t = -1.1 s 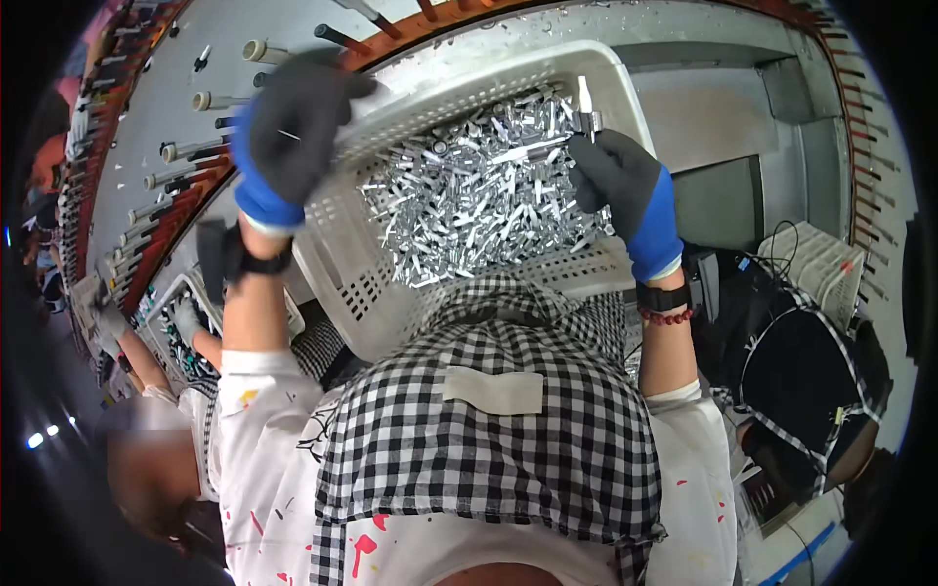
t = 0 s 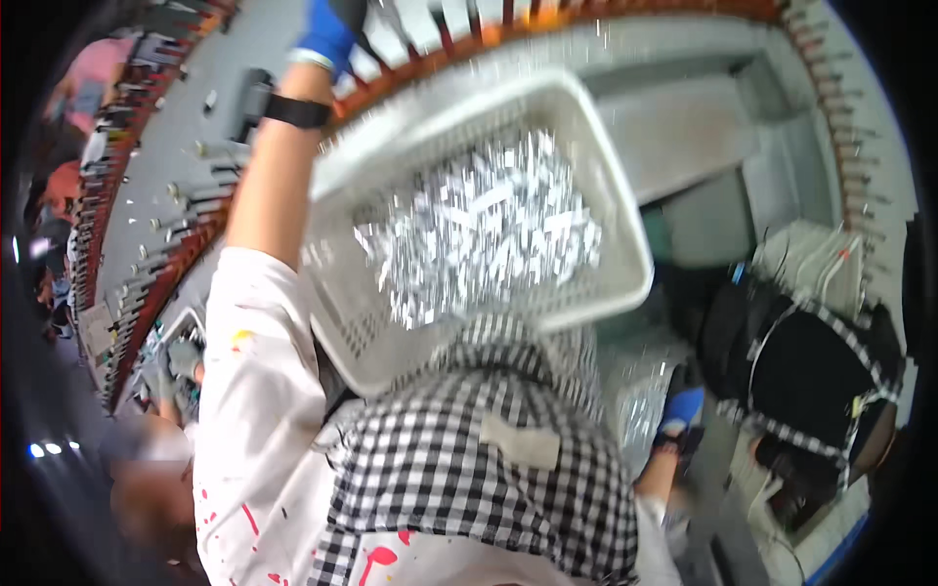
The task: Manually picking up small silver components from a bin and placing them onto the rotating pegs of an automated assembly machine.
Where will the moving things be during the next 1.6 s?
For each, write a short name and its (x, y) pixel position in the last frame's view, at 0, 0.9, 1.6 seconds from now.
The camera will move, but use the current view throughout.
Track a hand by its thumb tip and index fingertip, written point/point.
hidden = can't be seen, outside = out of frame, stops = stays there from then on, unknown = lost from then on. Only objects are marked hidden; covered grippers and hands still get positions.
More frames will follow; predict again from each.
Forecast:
left hand: outside outside (418, 68)/(422, 44)
right hand: (681, 364)/(689, 355) (548, 159)/(563, 156) (542, 167)/(554, 160)

